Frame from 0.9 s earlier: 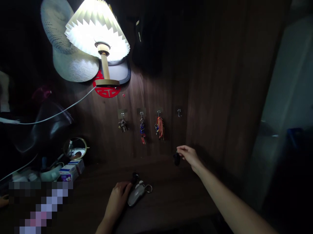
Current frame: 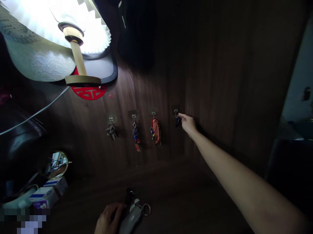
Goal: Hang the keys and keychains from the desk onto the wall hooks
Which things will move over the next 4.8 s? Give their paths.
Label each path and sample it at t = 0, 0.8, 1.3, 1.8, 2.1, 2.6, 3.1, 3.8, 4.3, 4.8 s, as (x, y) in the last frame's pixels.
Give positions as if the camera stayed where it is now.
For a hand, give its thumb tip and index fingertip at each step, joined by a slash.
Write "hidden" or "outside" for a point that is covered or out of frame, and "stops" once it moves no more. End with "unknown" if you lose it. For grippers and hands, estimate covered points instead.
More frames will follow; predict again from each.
black-headed keys on ring: (130, 195) (130, 195) (130, 195) (130, 195) (129, 194) (140, 188) (142, 188) (149, 185) (141, 195) (138, 197)
left hand: (121, 209)/(126, 208) (120, 205)/(125, 209) (120, 206)/(124, 204) (118, 208)/(122, 204) (118, 209)/(122, 205) (118, 209)/(122, 206) (118, 209)/(122, 207) (116, 207)/(121, 201) (142, 199)/(141, 186) (136, 198)/(136, 190)
right hand: (182, 119)/(177, 114) (180, 134)/(179, 125) (156, 168)/(153, 165) (135, 192)/(132, 192) (135, 194)/(131, 193) (152, 185)/(151, 186) (151, 184)/(150, 186) (154, 179)/(153, 175) (146, 191)/(144, 186) (145, 188)/(144, 185)

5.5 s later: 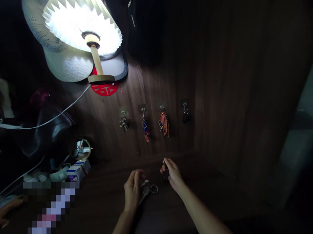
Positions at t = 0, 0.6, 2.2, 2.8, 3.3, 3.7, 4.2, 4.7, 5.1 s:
black-headed keys on ring: (166, 174) (170, 171) (188, 119) stops
gray keychain with white charm: (145, 190) (145, 190) (145, 190) (145, 190) (145, 190) (145, 190) (141, 195) (149, 191) (153, 186)
left hand: (138, 172)/(143, 173) (120, 186)/(122, 184) (120, 182)/(122, 183) (120, 183)/(122, 184) (121, 185)/(124, 187) (127, 191)/(129, 189) (136, 204)/(135, 195) (130, 194)/(131, 193) (130, 193)/(130, 194)
right hand: (165, 158)/(164, 163) (167, 160)/(168, 157) (186, 124)/(190, 120) (182, 152)/(182, 148) (161, 178)/(158, 176) (154, 187)/(150, 187) (155, 183)/(156, 185) (157, 177)/(159, 177) (159, 171)/(158, 171)

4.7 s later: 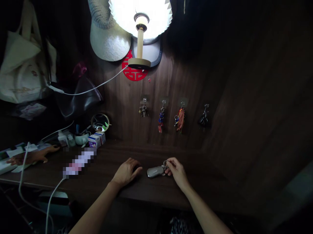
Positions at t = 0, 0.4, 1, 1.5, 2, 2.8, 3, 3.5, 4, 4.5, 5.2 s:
gray keychain with white charm: (156, 171) (160, 168) (182, 154) (194, 150) (203, 138) (204, 124) stops
right hand: (166, 161)/(167, 163) (169, 158)/(167, 157) (184, 142)/(182, 141) (197, 137)/(196, 136) (207, 125)/(207, 126) (209, 113)/(207, 111) (208, 114)/(206, 111) (212, 122)/(209, 118) (192, 154)/(188, 152) (179, 166)/(175, 167) (169, 174)/(165, 175)

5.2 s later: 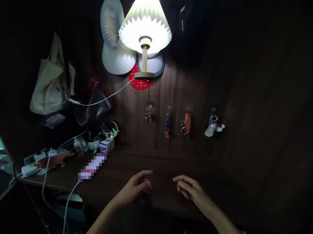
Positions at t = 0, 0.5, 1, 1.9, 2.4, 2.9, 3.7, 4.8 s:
bunch of silver keys with yellow-green tag: (149, 116) (149, 116) (149, 116) (150, 115) (149, 114) (149, 113) (148, 111) (140, 138)
left hand: (151, 182)/(153, 172) (130, 154)/(128, 136) (140, 153)/(142, 144) (155, 116)/(145, 113) (154, 116)/(150, 116) unknown
right hand: (177, 180)/(173, 181) (197, 158)/(193, 140) (178, 160)/(170, 157) (175, 176)/(172, 175) (173, 162)/(169, 162) (159, 113)/(153, 108) (157, 110)/(151, 108) (159, 113)/(151, 108)

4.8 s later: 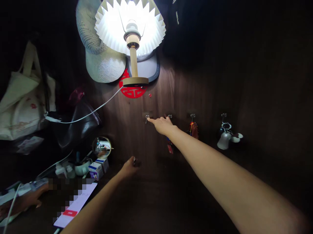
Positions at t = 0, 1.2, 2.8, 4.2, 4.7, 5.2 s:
gray keychain with white charm: (224, 140) (224, 140) (224, 140) (224, 140) (224, 140) (233, 142)
bunch of silver keys with yellow-green tag: (136, 162) (122, 189) stops
keys with blue fobs and red tag: (170, 144) (172, 132) (142, 189) stops
keys with orange lanyard: (194, 131) (194, 131) (194, 131) (186, 164) (173, 179) (173, 179)
left hand: (138, 168)/(137, 162) (177, 134)/(173, 132) (154, 177)/(157, 168) (188, 171)/(185, 170) (220, 149)/(210, 137) (247, 130)/(240, 133)
right hand: (158, 125)/(148, 119) (181, 140)/(174, 132) (211, 139)/(203, 129) (225, 131)/(210, 121) (237, 130)/(230, 130) (248, 127)/(236, 134)

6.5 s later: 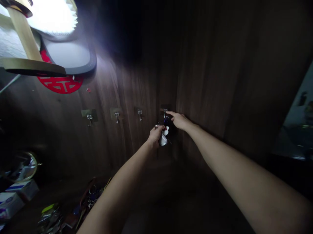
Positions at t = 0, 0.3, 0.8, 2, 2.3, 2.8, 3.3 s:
dark key with blue-black fob: (166, 122) (168, 153) hidden hidden hidden hidden hidden
black-headed keys on ring: (169, 143) (171, 151) (106, 201) stops
gray keychain with white charm: (163, 138) (167, 136) (150, 182) outside stops
left hand: (164, 127)/(164, 128) (168, 126)/(168, 127) (153, 170)/(154, 169) outside outside outside outside
right hand: (174, 120)/(167, 113) (174, 120)/(167, 112) (172, 139)/(167, 127) outside/(103, 219) (114, 224)/(113, 211) (114, 227)/(115, 226) (135, 175)/(124, 230)

